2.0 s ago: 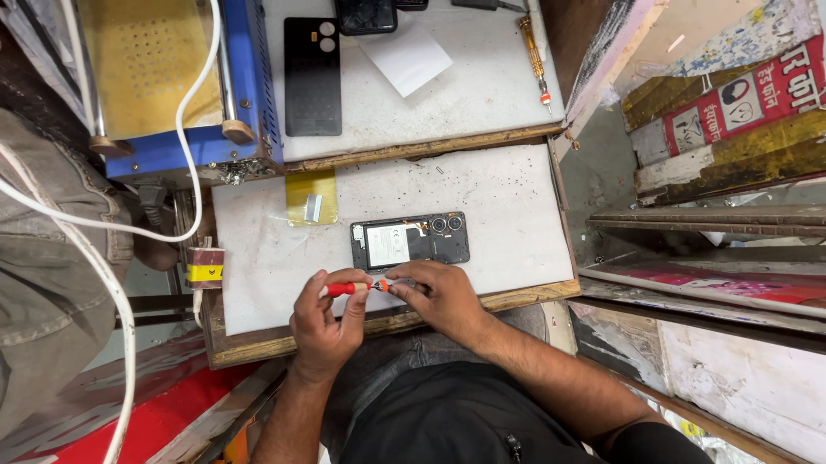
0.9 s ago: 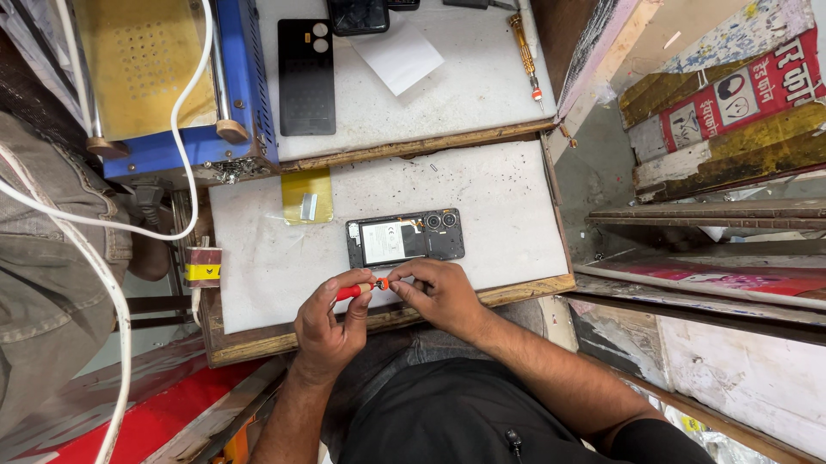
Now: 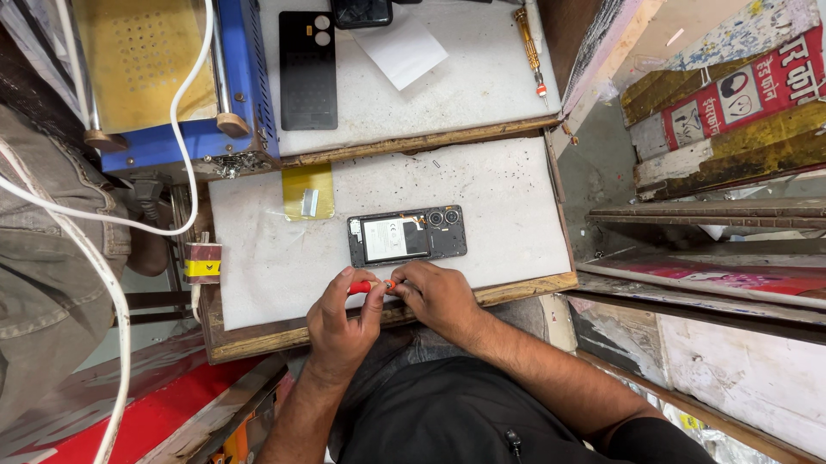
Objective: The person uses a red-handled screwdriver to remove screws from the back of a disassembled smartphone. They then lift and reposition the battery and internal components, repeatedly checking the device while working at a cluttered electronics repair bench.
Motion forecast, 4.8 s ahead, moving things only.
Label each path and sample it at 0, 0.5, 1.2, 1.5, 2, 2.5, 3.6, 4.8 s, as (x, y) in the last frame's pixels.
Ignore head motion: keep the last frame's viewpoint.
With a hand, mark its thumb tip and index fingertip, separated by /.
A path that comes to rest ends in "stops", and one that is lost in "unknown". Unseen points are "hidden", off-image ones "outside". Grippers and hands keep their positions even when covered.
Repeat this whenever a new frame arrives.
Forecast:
red-handled screwdriver: (365, 286) (316, 269) (323, 271) (322, 271) (321, 266) (309, 250) (343, 259) (357, 249)
left hand: (383, 287)/(350, 269) (327, 264)/(288, 254) (334, 265)/(300, 255) (334, 265)/(298, 256) (336, 260)/(296, 249) (321, 242)/(272, 222) (369, 268)/(368, 246) (372, 259)/(368, 233)
right hand: (394, 289)/(398, 276) (390, 284)/(389, 273) (391, 286)/(389, 275) (391, 284)/(389, 275) (393, 281)/(390, 272) (395, 278)/(392, 270) (403, 278)/(399, 268) (505, 201)/(510, 167)

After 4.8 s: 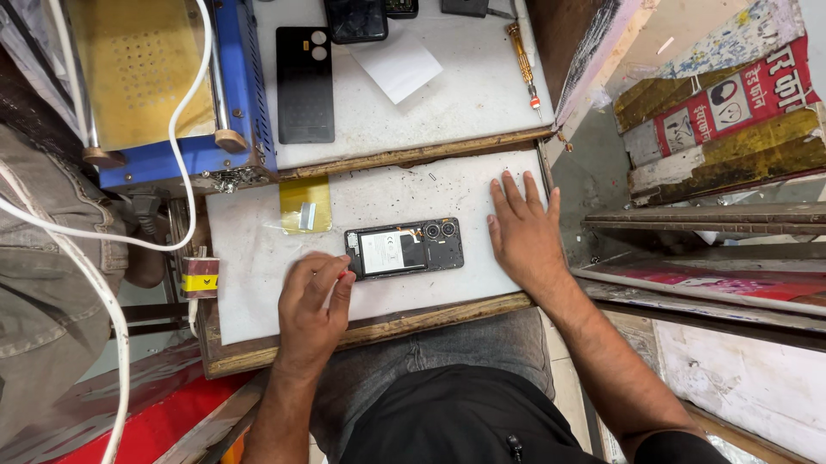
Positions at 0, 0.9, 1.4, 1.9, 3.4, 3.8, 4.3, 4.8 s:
red-handled screwdriver: (341, 272) hidden hidden (338, 272) (241, 255) stops
opened smartphone with exposed battery: (404, 249) (404, 249) (404, 249) (404, 249) (364, 228) stops
left hand: (357, 281)/(352, 256) (359, 293)/(363, 267) (359, 290)/(364, 267) (342, 278)/(334, 251) (380, 255)/(360, 234) (385, 261)/(367, 241) stops
right hand: (492, 218)/(495, 183) (455, 209)/(445, 174) (495, 194)/(475, 178) (446, 250)/(440, 209) (413, 267)/(397, 224) (409, 251)/(403, 231) (410, 256)/(403, 230) (410, 267)/(401, 232)

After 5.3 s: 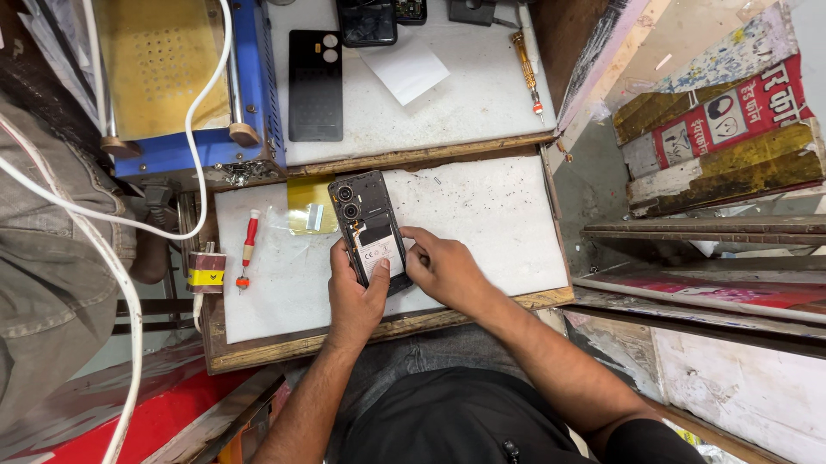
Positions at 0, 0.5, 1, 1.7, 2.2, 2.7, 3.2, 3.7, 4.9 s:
right hand: (410, 261)/(404, 228) (411, 259)/(406, 233) (411, 255)/(406, 239) (413, 262)/(404, 241) (412, 259)/(402, 227) (410, 243)/(404, 224) (409, 235)/(407, 230) (408, 252)/(405, 225) (413, 268)/(391, 232)

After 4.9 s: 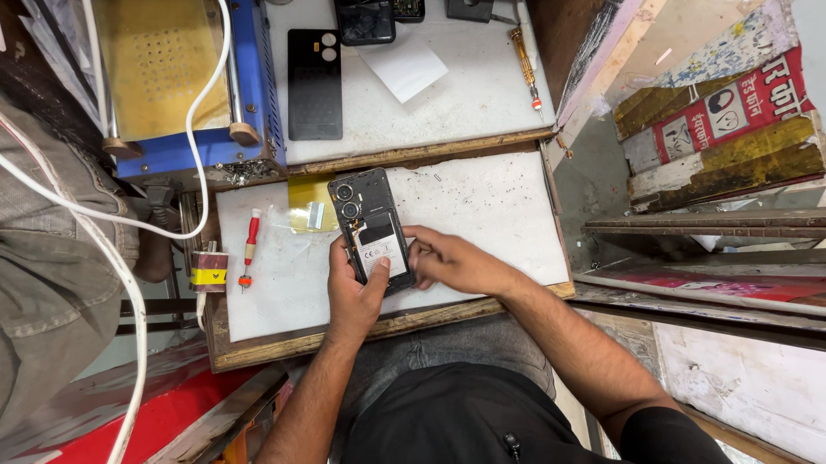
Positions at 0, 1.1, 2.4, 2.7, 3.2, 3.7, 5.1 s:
opened smartphone with exposed battery: (370, 232) (363, 233) (359, 233) (359, 233) (360, 232) (355, 232) (354, 236)
thin metal pry tool: (413, 242) (415, 265) (413, 265) (412, 261) (412, 261) (421, 265) (410, 260)
left hand: (383, 260)/(363, 233) (378, 261)/(355, 235) (376, 261)/(352, 236) (377, 262)/(352, 237) (377, 261)/(352, 238) (372, 259)/(349, 237) (374, 268)/(345, 246)
right hand: (416, 266)/(394, 231) (412, 277)/(400, 251) (409, 277)/(400, 251) (404, 264)/(399, 250) (406, 267)/(400, 250) (409, 269)/(395, 249) (401, 273)/(399, 267)

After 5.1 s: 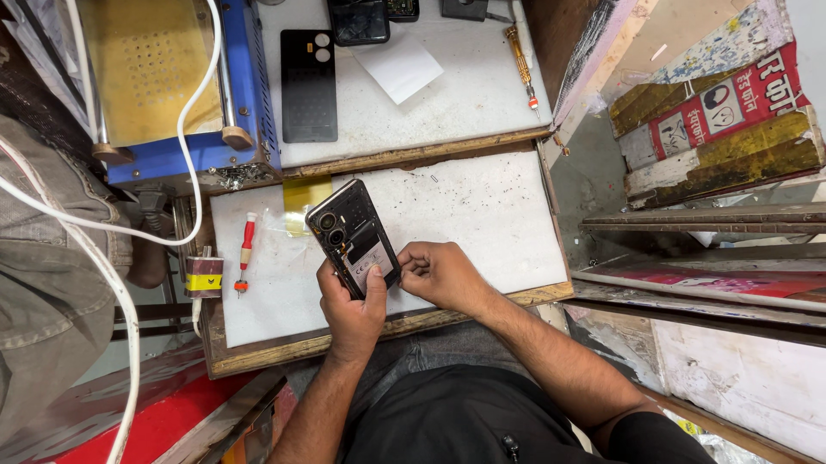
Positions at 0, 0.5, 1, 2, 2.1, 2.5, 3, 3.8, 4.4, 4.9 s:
opened smartphone with exposed battery: (354, 241) (350, 234) (353, 238) (368, 240) (374, 239) (368, 235) (369, 233) (353, 257) (361, 263) (354, 263)
thin metal pry tool: (410, 264) (411, 263) hidden hidden hidden (421, 260) (411, 252) (422, 259) (429, 247) (423, 244)
left hand: (375, 273)/(345, 251) (374, 264)/(342, 243) (379, 263)/(348, 255) (386, 270)/(358, 256) (390, 272)/(362, 251) (384, 266)/(355, 242) (385, 264)/(356, 239) (383, 272)/(379, 258) (391, 269)/(389, 256) (385, 266)/(382, 253)
right hand: (402, 278)/(400, 271) (404, 271)/(400, 260) (399, 260)/(408, 256) (508, 223)/(512, 198) (451, 258)/(446, 229) (418, 275)/(400, 242) (410, 262)/(405, 238) (411, 267)/(403, 249) (416, 252)/(406, 236) (411, 246)/(397, 235)

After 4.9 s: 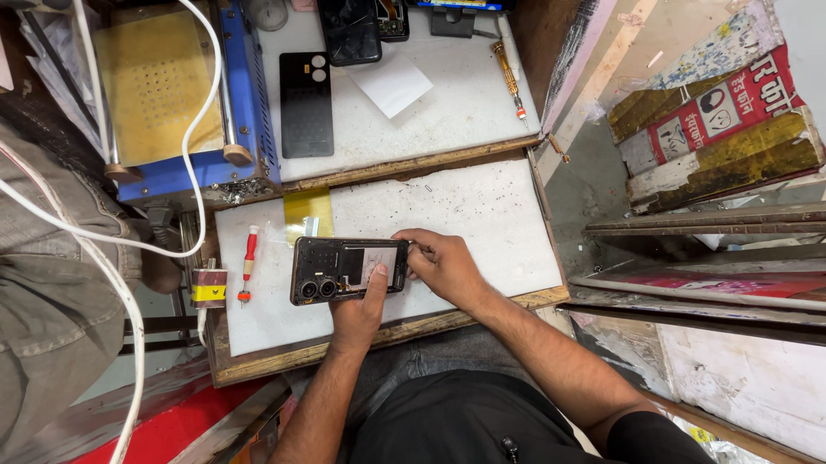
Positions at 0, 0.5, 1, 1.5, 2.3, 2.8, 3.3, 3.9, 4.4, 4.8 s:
right hand: (407, 250)/(394, 240) (408, 250)/(391, 241) (406, 270)/(385, 239) (406, 249)/(387, 242) (406, 272)/(386, 238) (409, 249)/(390, 241) stops

